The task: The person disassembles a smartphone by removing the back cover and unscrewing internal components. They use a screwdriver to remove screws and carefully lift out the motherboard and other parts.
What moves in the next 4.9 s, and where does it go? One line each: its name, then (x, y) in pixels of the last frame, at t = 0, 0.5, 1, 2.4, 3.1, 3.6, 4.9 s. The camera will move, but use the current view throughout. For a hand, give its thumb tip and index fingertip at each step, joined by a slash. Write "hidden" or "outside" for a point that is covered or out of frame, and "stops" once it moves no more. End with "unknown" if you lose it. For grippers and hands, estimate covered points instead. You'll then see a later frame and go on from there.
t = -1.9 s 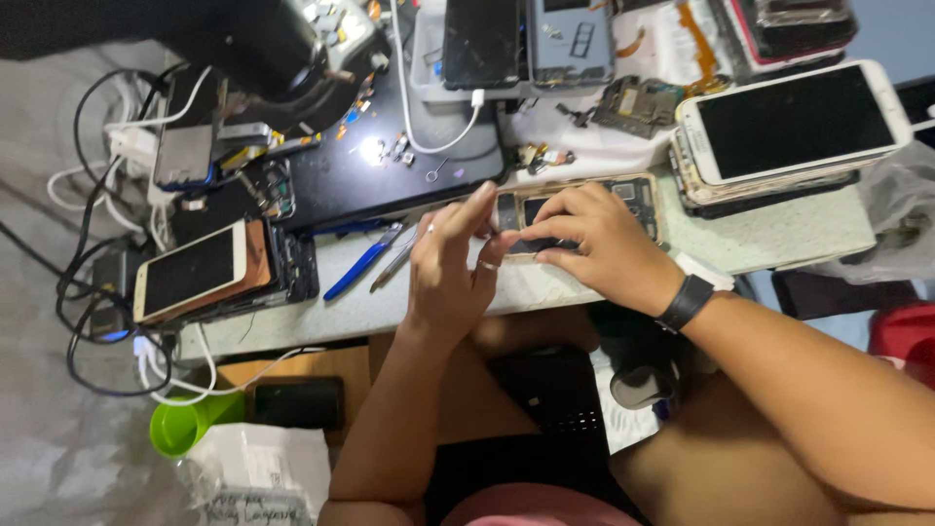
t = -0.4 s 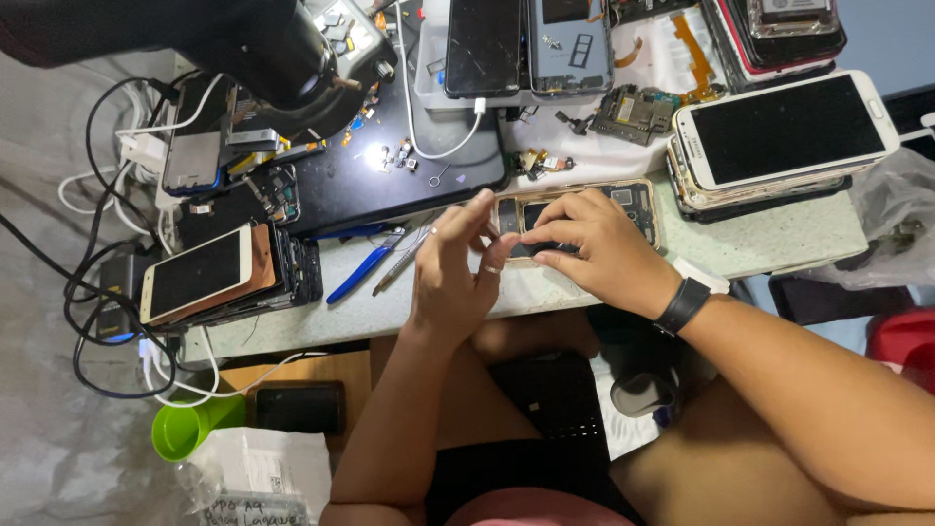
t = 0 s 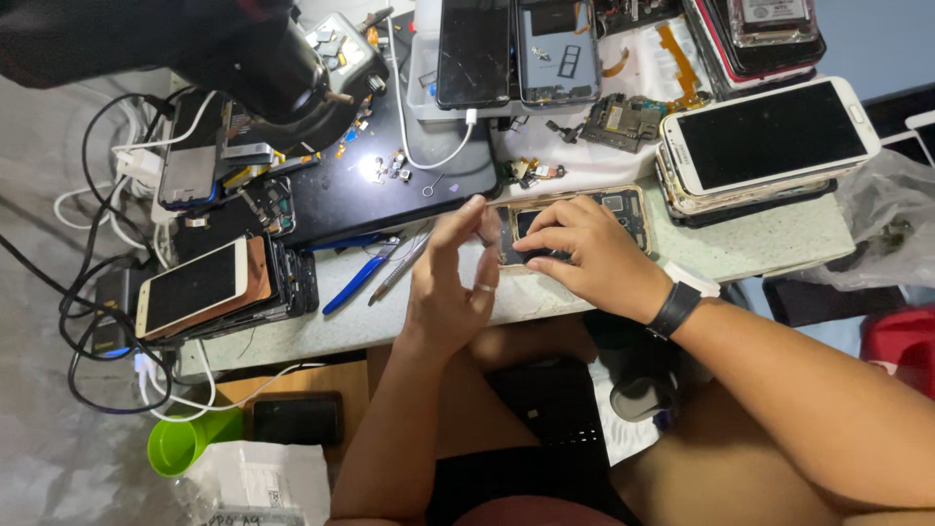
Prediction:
precision screwdriver with red cap: (484, 229) (458, 231) (464, 233) (483, 228) (497, 220) (498, 218) (505, 220)
opened gold-framed smartphone: (568, 229) (570, 229) (566, 233) (572, 238) (574, 245) (573, 244) (580, 248)
left hand: (503, 245)/(477, 199) (486, 234)/(429, 198) (481, 234)/(425, 191) (496, 231)/(473, 194) (508, 228)/(495, 181) (511, 226)/(496, 173) (517, 233)/(506, 184)
right hand: (534, 269)/(522, 249) (530, 268)/(523, 246) (529, 256)/(532, 250) (535, 286)/(529, 256) (534, 287)/(530, 259) (535, 291)/(532, 263) (531, 268)/(526, 236)

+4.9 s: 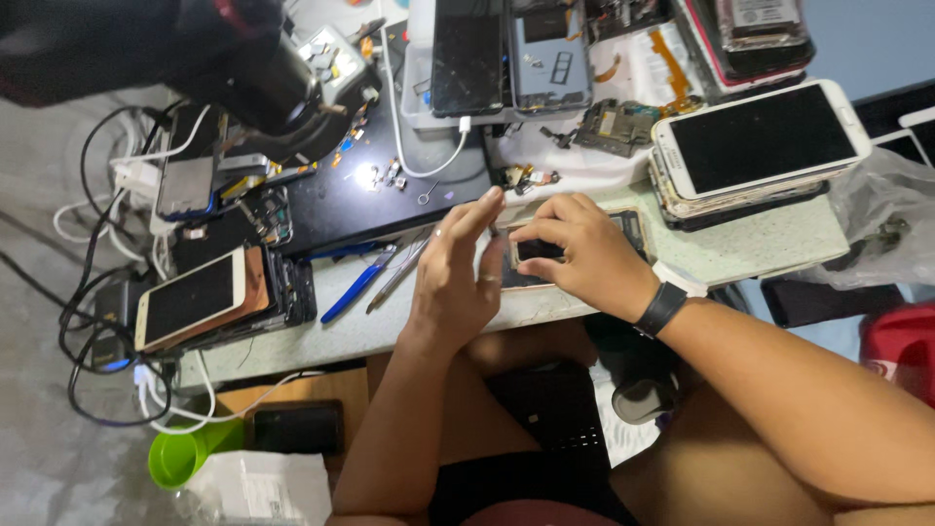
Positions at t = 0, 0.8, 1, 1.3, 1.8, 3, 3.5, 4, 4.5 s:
precision screwdriver with red cap: (494, 226) (484, 230) (466, 229) (460, 229) (466, 231) (448, 219) (471, 224) (482, 216) (482, 205)
left hand: (507, 239)/(493, 191) (499, 237)/(471, 190) (485, 231)/(445, 191) (484, 230)/(433, 192) (481, 233)/(432, 193) (462, 228)/(420, 204) (480, 232)/(451, 216) (492, 225)/(470, 200) (489, 215)/(468, 177)
right hand: (523, 272)/(517, 240) (522, 273)/(520, 249) (520, 271)/(518, 249) (519, 270)/(516, 245) (523, 249)/(520, 242) (526, 295)/(516, 219) (526, 300)/(511, 209) (525, 301)/(512, 215) (527, 301)/(513, 219)

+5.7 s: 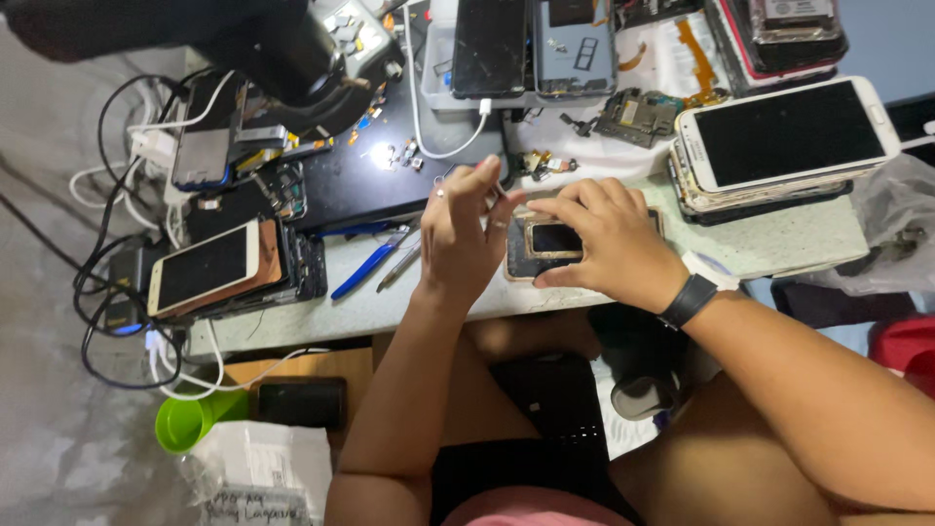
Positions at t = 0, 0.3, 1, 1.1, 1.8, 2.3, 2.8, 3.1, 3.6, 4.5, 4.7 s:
precision screwdriver with red cap: (500, 190) (500, 188) (504, 191) (510, 189) (500, 183) (494, 189) (494, 188) (478, 184) (480, 190) (439, 229) (433, 237)
left hand: (516, 195)/(493, 160) (507, 200)/(492, 166) (516, 197)/(499, 158) (515, 201)/(508, 157) (514, 195)/(493, 152) (512, 200)/(487, 160) (517, 195)/(485, 155) (505, 187)/(458, 151) (497, 192)/(436, 155) (450, 234)/(388, 210) (442, 241)/(375, 226)
right hand: (540, 288)/(533, 208) (541, 289)/(535, 211) (537, 291)/(531, 214) (539, 291)/(531, 214) (538, 290)/(532, 213) (538, 291)/(531, 216) (538, 292)/(530, 219) (538, 291)/(531, 215) (543, 227)/(547, 221) (563, 292)/(545, 207) (567, 278)/(558, 190)

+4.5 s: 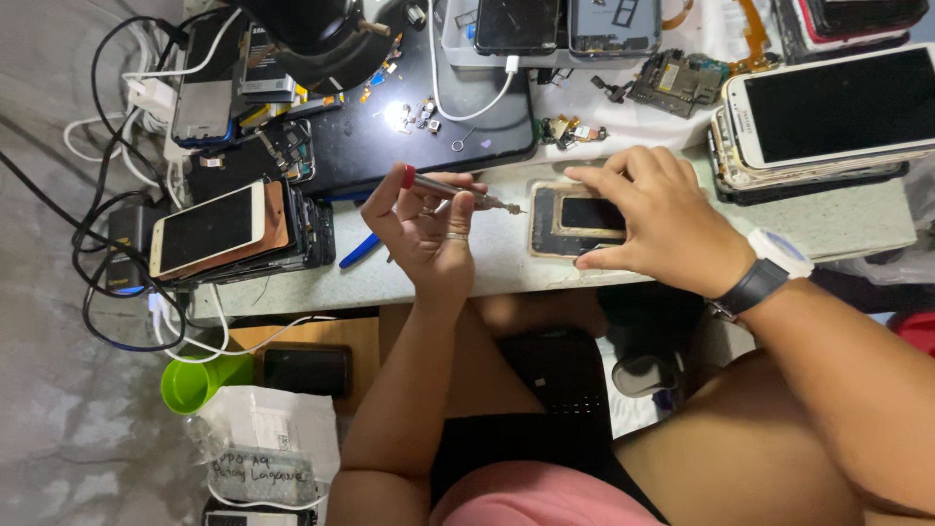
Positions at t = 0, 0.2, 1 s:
opened gold-framed smartphone: (611, 224) (618, 207) (622, 193)
left hand: (469, 198)/(405, 168) (461, 205)/(390, 186) (472, 218)/(404, 202)
right hand: (585, 264)/(572, 172) (589, 250)/(588, 154) (592, 230)/(614, 138)

